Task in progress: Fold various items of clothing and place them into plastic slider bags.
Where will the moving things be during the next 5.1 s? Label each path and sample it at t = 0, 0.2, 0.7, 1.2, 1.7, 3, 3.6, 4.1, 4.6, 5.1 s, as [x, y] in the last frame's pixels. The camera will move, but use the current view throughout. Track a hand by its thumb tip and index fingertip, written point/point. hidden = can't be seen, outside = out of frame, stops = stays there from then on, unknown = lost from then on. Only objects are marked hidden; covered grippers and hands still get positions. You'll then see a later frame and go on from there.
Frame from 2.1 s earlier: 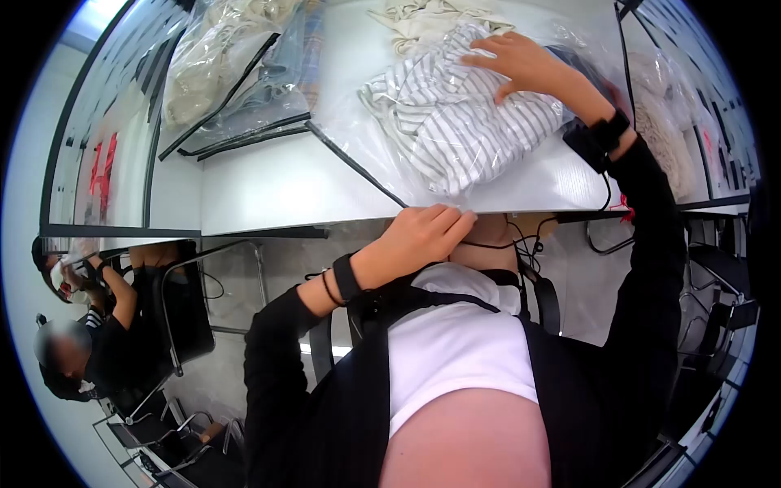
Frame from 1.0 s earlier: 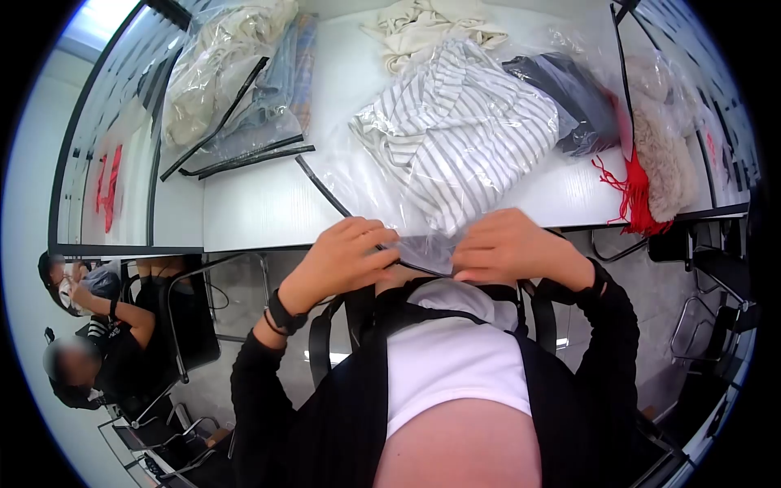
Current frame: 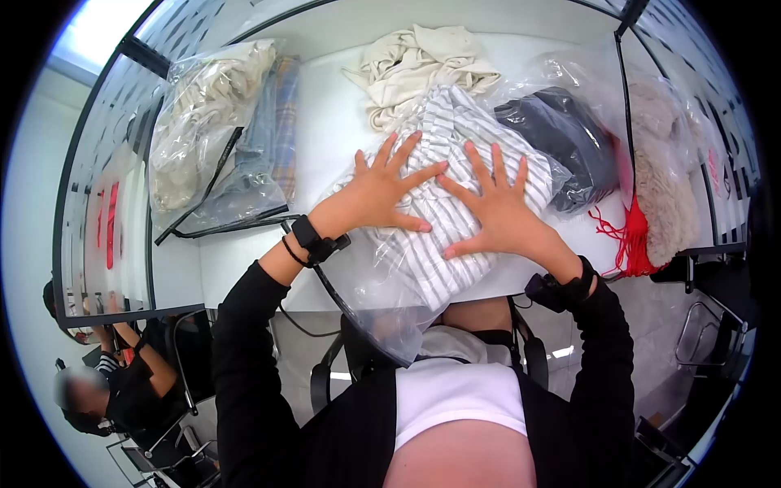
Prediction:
clear slider bag with striped shirt: [439, 207] [439, 207] [442, 217] [448, 211] [445, 217] [447, 214] [422, 209] [411, 162] [415, 156] [404, 162]
left hand: [426, 233]/[442, 169] [425, 230]/[441, 166] [449, 177]/[469, 117] [458, 176]/[469, 114] [460, 176]/[466, 122] [394, 225]/[394, 166] [373, 205]/[359, 176] [460, 284]/[462, 264] [468, 250]/[473, 251] [329, 283]/[329, 273]
right hand: [447, 256]/[446, 179] [447, 255]/[446, 178] [468, 206]/[468, 134] [465, 212]/[463, 144] unknown

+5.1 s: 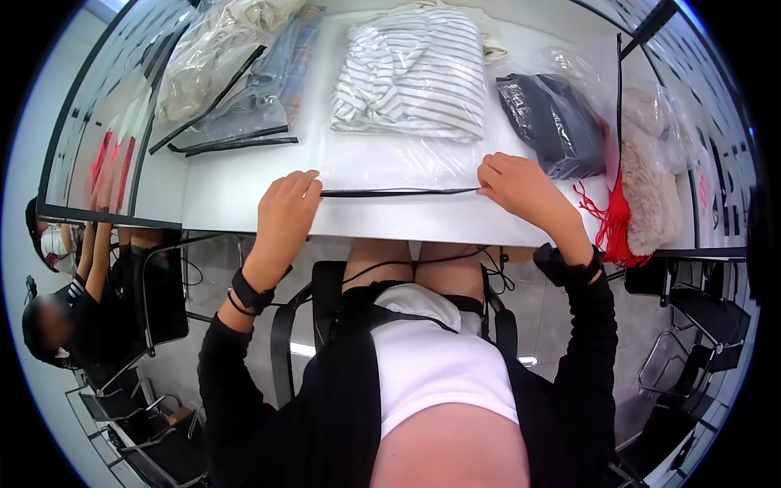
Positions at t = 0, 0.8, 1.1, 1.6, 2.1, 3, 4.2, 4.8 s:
clear slider bag with striped shirt: [408, 93] [403, 85] [403, 87] [406, 81] [404, 71] [394, 78] stops
left hand: [314, 197]/[316, 185] [390, 223]/[394, 194] [390, 224]/[396, 198] [398, 219]/[404, 195] [423, 115]/[423, 98] [356, 85]/[347, 67] [372, 72]/[348, 53] [427, 131]/[421, 86]
right hand: [485, 188]/[491, 182] [445, 186]/[451, 176] [450, 188]/[453, 179] [439, 176]/[439, 168] [437, 123]/[436, 106] [433, 129]/[428, 122] [422, 141]/[411, 128] [421, 139]/[418, 135]

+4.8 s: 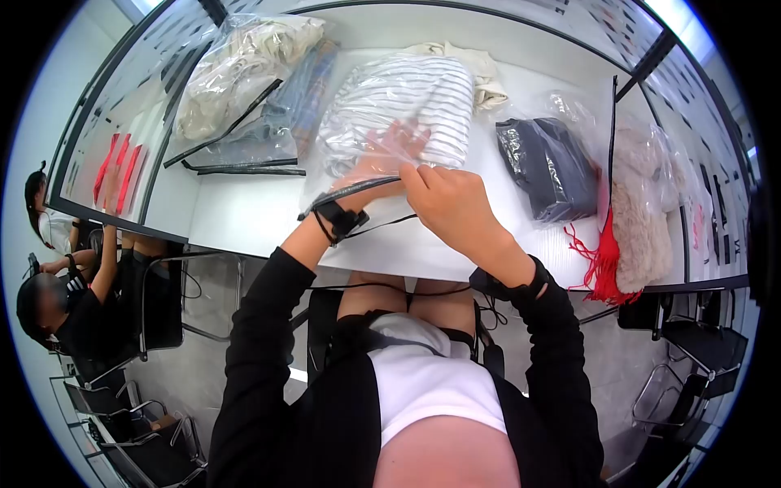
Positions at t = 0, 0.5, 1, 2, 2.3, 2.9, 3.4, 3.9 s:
clear slider bag with striped shirt: [395, 124] [394, 140] [395, 134] [400, 133] [398, 134] [389, 146] [384, 150] [392, 145]
left hand: [428, 174]/[425, 129] [389, 182]/[373, 141] [377, 153]/[381, 133] [394, 99]/[393, 80] [389, 95]/[380, 78] [373, 167]/[356, 132] [407, 202]/[416, 156] [437, 188]/[457, 150]
right hand: [420, 184]/[418, 182] [457, 170]/[457, 152] [451, 173]/[443, 161] [463, 176]/[457, 167] [457, 174]/[460, 164] [416, 202]/[403, 159] [423, 117]/[406, 99] [404, 110]/[393, 92]

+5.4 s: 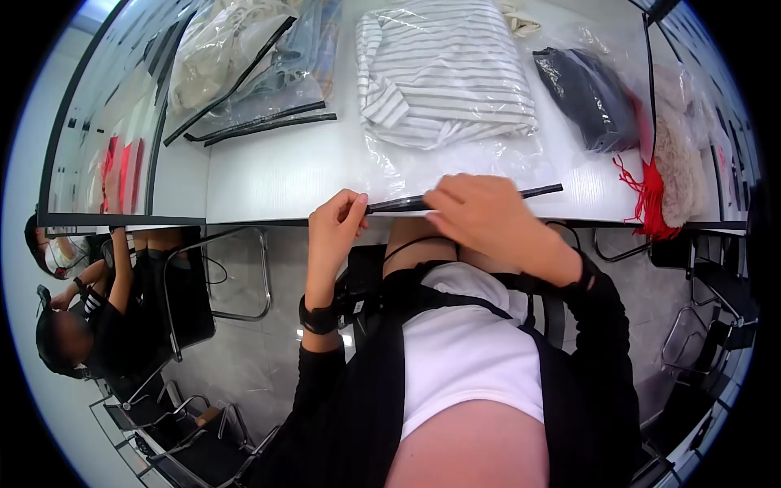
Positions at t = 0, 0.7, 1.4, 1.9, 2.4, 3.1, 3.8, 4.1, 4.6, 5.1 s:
clear slider bag with striped shirt: [444, 88] [447, 85] [447, 85] [447, 86] [442, 95] [452, 86] [450, 90] [452, 73] [442, 79] [453, 82]
left hand: [364, 196]/[366, 210] [369, 199]/[370, 208] [345, 185]/[348, 202] [349, 187]/[351, 200] [351, 189]/[352, 201] [413, 48]/[414, 21] [440, 53]/[429, 16] [441, 142]/[452, 82] [432, 154]/[449, 94] [428, 182]/[448, 125]
right hand: [440, 215]/[437, 203] [392, 223]/[388, 212] [473, 201]/[481, 200] [485, 161]/[500, 159] [492, 147]/[515, 132] [456, 60]/[448, 19] unknown

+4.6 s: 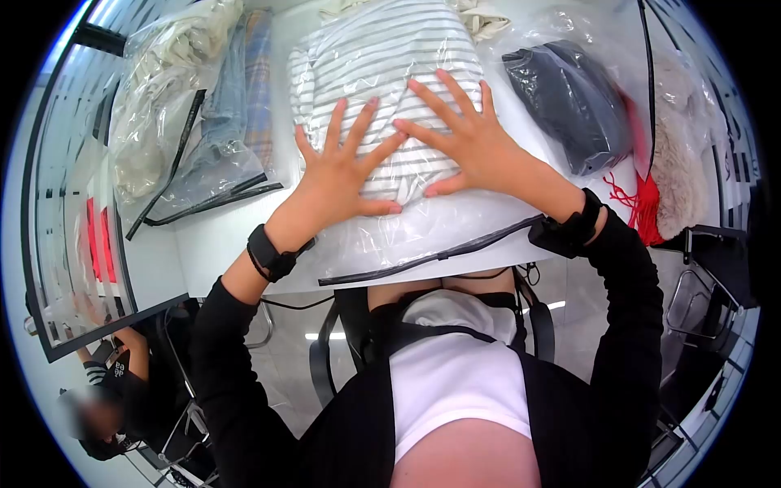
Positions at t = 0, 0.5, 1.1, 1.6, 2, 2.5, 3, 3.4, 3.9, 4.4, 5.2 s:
clear slider bag with striped shirt: [390, 124] [402, 133] [404, 130] [406, 129] [411, 133] [402, 126] [397, 134] [560, 166] [601, 115] [188, 119] [189, 90]
clear slider bag with cream garment: [166, 93] [166, 93] [166, 93] [166, 93] [166, 93] [166, 93] [167, 88] [189, 53] [399, 123] stops
left hand: [392, 210]/[402, 137] [389, 252]/[403, 189] [407, 267]/[417, 221] [372, 249]/[406, 222] [356, 246]/[328, 187] [334, 173]/[320, 156] [159, 118]/[132, 101] [165, 70]/[147, 60] [391, 180]/[379, 89] [110, 213]/[110, 202] [193, 104]/[174, 89]
right hand: [429, 190]/[399, 124] [452, 256]/[434, 201] [460, 254]/[467, 253] [538, 234]/[548, 237] [524, 186]/[529, 174] [468, 125]/[474, 116] [455, 117]/[444, 115] [626, 196]/[622, 137] unknown

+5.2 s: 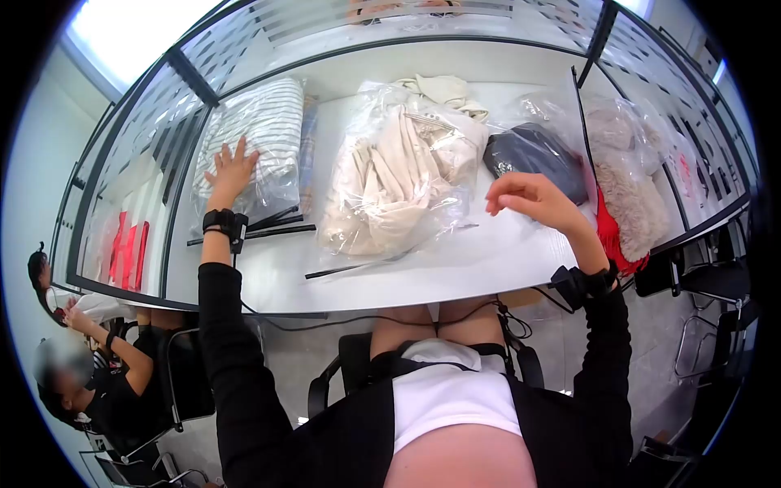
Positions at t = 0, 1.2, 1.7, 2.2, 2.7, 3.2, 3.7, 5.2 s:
clear slider bag with striped shirt: [256, 144] [250, 146] [198, 96] [264, 152] [275, 154] [240, 100] hidden hidden
clear slider bag with cream garment: [398, 177] [398, 177] [398, 177] [398, 177] [398, 177] [398, 177] [398, 177] [414, 196]
clear slider bag with light blue jeans: [271, 195] [238, 199] [228, 136] [292, 185] stops
left hand: [257, 155]/[242, 140] [272, 164]/[265, 138] [171, 114]/[175, 101] [234, 156]/[208, 156] [232, 140]/[233, 155] [181, 65]/[176, 67] [155, 71]/[161, 71] [383, 196]/[381, 171]
right hand: [501, 201]/[492, 200] [474, 186]/[477, 168] [465, 192]/[471, 174] [469, 194]/[471, 181] [467, 194]/[470, 183] [467, 195]/[470, 183] [468, 197]/[471, 187] [485, 222]/[491, 233]

